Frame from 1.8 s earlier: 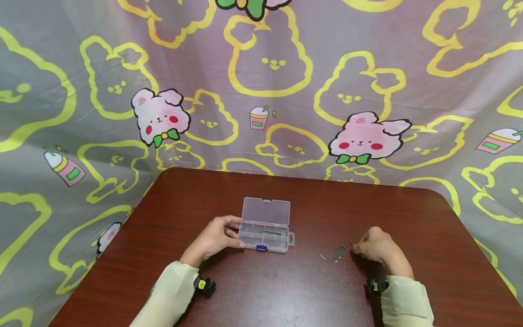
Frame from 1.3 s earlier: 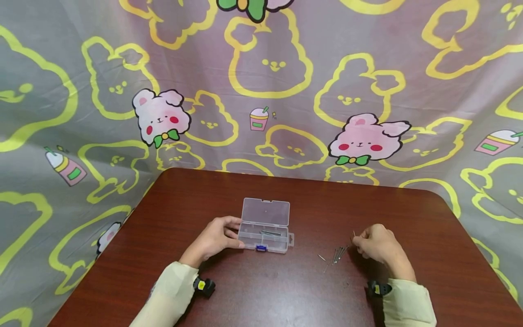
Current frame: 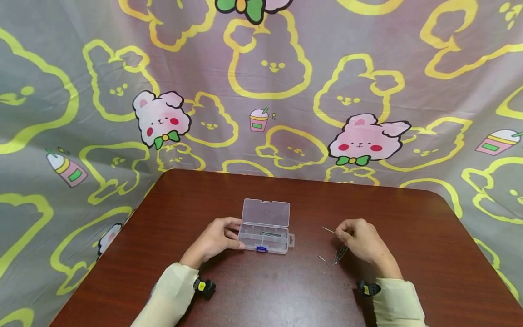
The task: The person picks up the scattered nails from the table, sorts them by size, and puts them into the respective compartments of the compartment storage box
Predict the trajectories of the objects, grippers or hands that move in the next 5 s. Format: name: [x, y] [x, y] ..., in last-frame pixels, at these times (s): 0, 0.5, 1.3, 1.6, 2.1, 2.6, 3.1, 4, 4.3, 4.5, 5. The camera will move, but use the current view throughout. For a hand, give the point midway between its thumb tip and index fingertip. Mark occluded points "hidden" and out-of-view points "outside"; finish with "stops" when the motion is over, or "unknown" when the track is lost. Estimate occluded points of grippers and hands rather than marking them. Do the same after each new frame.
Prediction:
thin metal nail: [329, 231] [312, 230] [282, 231] [275, 235] [274, 241] [277, 246] stops
right hand: [338, 235] [319, 233] [288, 237] [284, 242] [282, 244] [282, 243] [289, 242] [316, 244] [323, 243] [327, 245] [342, 248]

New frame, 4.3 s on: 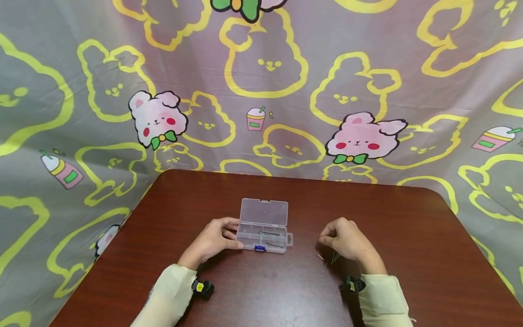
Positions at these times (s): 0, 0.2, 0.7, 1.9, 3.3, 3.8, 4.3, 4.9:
thin metal nail: hidden hidden hidden [342, 254] [335, 235] [321, 232] [310, 232] [293, 236]
right hand: [321, 241] [326, 243] [340, 246] [351, 253] [344, 239] [332, 236] [321, 235] [305, 238]

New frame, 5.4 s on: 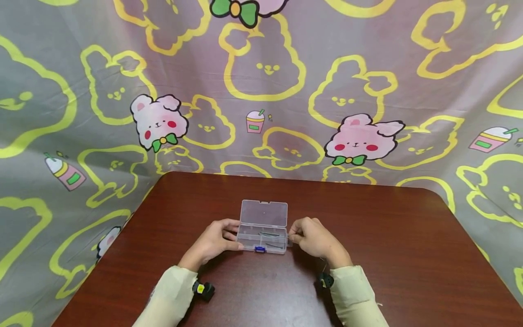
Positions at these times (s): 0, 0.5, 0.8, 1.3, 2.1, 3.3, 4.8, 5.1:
thin metal nail: [282, 235] [274, 236] [272, 239] [270, 243] [275, 243] stops
thin metal nail: [336, 253] [336, 253] [336, 253] [336, 253] [336, 253] [336, 253] [336, 250] [335, 242]
right hand: [291, 239] [283, 241] [281, 243] [280, 246] [306, 240] [344, 250] [346, 249] [346, 242]

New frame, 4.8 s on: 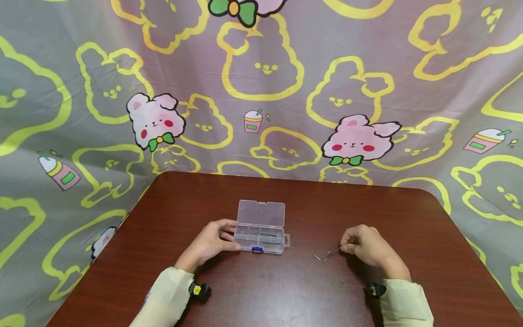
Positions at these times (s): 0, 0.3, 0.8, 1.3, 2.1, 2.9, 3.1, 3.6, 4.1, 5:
thin metal nail: [333, 250] [333, 242] [327, 238] [315, 235] [295, 234] [284, 234] [280, 234] [276, 234] [273, 236] [269, 244]
right hand: [343, 249] [344, 242] [339, 239] [325, 237] [306, 236] [292, 237] [287, 238] [283, 238] [281, 239] [277, 242]

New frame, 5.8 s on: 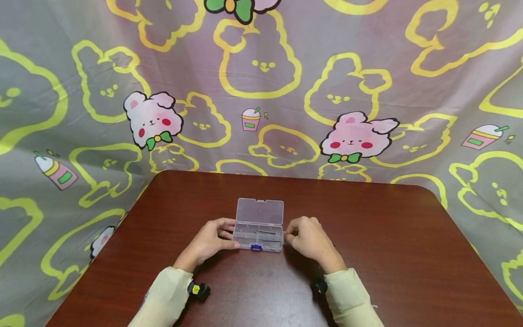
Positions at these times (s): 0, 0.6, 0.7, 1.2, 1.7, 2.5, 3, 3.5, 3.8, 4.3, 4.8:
thin metal nail: [329, 249] [329, 249] [329, 249] [329, 249] [329, 249] [326, 244] [312, 235] [302, 235] [299, 234] [289, 232] [280, 233]
right hand: [287, 238] [309, 239] [314, 239] [330, 246] [333, 249] [336, 247] [321, 238] [313, 238] [309, 237] [298, 236] [288, 237]

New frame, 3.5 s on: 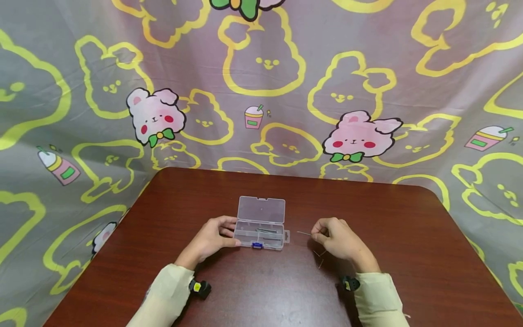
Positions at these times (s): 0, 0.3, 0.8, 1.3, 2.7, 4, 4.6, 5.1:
thin metal nail: [304, 233] [300, 232] [291, 230] [281, 232] [270, 239] stops
right hand: [314, 237] [310, 236] [300, 235] [290, 235] [278, 239] [296, 236] [317, 234] [326, 237]

